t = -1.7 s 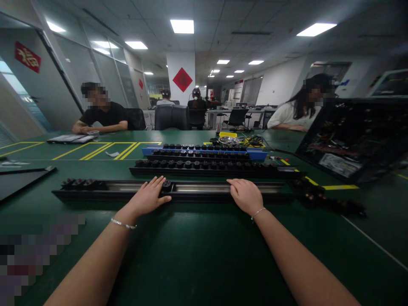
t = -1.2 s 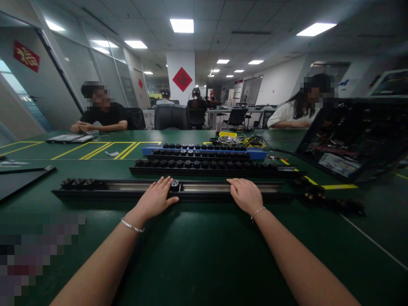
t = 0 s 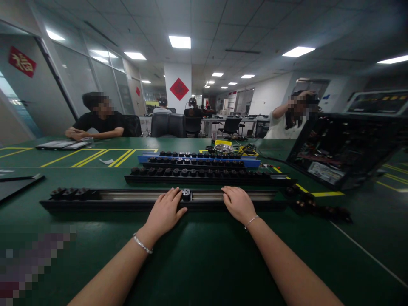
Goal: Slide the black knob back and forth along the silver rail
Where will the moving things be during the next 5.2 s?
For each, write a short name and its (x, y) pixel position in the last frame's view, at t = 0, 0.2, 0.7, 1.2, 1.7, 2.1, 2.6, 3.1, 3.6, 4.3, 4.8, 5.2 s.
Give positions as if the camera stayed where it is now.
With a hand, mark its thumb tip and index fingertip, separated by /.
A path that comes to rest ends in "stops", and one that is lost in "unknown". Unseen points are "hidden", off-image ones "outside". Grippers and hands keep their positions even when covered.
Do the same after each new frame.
black knob-like socket module: (186, 195) (188, 195) (194, 194) (196, 195) (202, 195) (210, 195) (218, 193) (228, 192) (238, 192) (255, 193) (260, 193) (263, 192)
right hand: (225, 195)/(220, 190) (216, 196)/(213, 191) (194, 199)/(197, 187) (195, 196)/(198, 191) (200, 196)/(202, 192) (208, 196)/(209, 193) (215, 196)/(217, 193) (225, 196)/(228, 193) (235, 196)/(237, 194) (253, 195)/(253, 192) (256, 196)/(256, 193) (260, 195)/(261, 192)

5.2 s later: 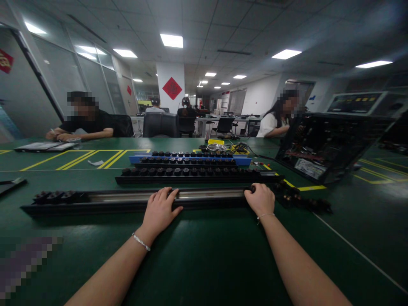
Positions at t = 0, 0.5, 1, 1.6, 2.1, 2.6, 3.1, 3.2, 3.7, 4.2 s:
black knob-like socket module: (253, 189) (260, 189) (267, 189) (277, 190) (283, 190) (279, 189) hidden hidden hidden hidden
left hand: (180, 206)/(178, 190) (179, 206)/(178, 190) (179, 205)/(177, 190) (179, 206)/(177, 190) (179, 206)/(177, 190) (179, 205)/(177, 191) (140, 188)/(138, 182) (120, 187)/(113, 183) (94, 194)/(81, 194) (100, 196)/(92, 200)
right hand: (250, 192)/(251, 189) (256, 192)/(257, 188) (263, 191)/(265, 186) (271, 190)/(274, 186) (278, 191)/(280, 186) (277, 191)/(277, 184) (274, 185)/(271, 177) (246, 185)/(240, 179) (224, 192)/(218, 186) (224, 192)/(218, 187)

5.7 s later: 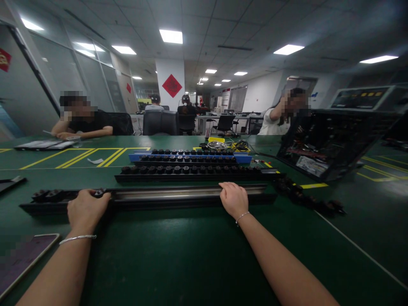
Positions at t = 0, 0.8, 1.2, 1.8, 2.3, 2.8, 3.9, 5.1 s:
black knob-like socket module: (98, 194) (108, 194) (115, 192) (124, 192) (129, 193) (141, 192) (155, 192) (167, 192)
left hand: (110, 191)/(95, 194) (118, 192)/(105, 193) (122, 192)/(111, 193) (133, 192)/(122, 193) (139, 193)/(131, 192) (141, 195)/(136, 192) (153, 199)/(150, 191) (165, 203)/(164, 191)

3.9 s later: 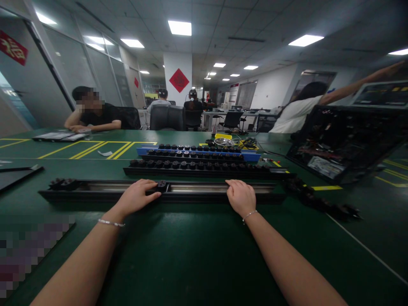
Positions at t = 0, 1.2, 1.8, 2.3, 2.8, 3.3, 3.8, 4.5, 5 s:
black knob-like socket module: (162, 186) (174, 186) (182, 187) (186, 186) (191, 188) (193, 187) (197, 187) (205, 187) (213, 186)
left hand: (160, 193)/(158, 185) (171, 197)/(170, 185) (179, 201)/(178, 185) (184, 202)/(183, 186) (185, 201)/(187, 185) stops
right hand: (231, 187)/(226, 182) (231, 187)/(226, 182) (231, 187)/(226, 182) (229, 187)/(225, 181) (207, 199)/(200, 189) (207, 201)/(198, 192) (209, 201)/(201, 192) (212, 197)/(208, 193) (215, 191)/(215, 195)

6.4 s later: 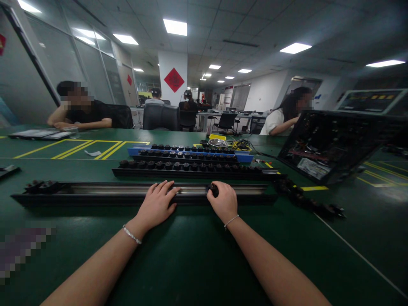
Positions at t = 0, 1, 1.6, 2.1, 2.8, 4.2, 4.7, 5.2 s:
black knob-like socket module: (214, 190) (222, 188) (229, 187) (237, 186) (243, 185) (258, 185) (267, 185) (276, 186)
right hand: (212, 191)/(212, 185) (220, 191)/(220, 186) (228, 190)/(228, 185) (237, 189)/(237, 184) (241, 189)/(242, 185) (255, 188)/(257, 184) (263, 188)/(264, 184) (271, 188)/(274, 184)

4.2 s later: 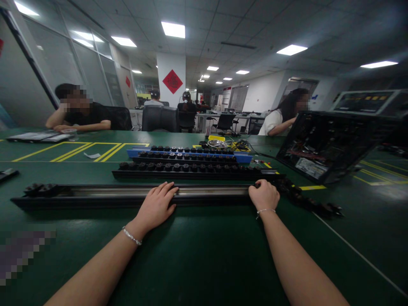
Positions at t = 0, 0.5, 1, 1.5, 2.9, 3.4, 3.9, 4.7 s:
black knob-like socket module: (257, 185) (267, 185) (275, 186) (285, 191) hidden hidden hidden hidden
black knob-like socket module: (50, 190) (50, 190) (50, 190) (50, 190) (50, 190) hidden hidden (74, 189)
left hand: (174, 203)/(179, 189) (174, 203)/(178, 189) (173, 203)/(178, 191) (175, 202)/(176, 190) (83, 191)/(64, 187) unknown
right hand: (255, 188)/(256, 185) (263, 188)/(264, 184) (270, 188)/(273, 184) (281, 195)/(286, 191) (247, 187)/(242, 185) stops

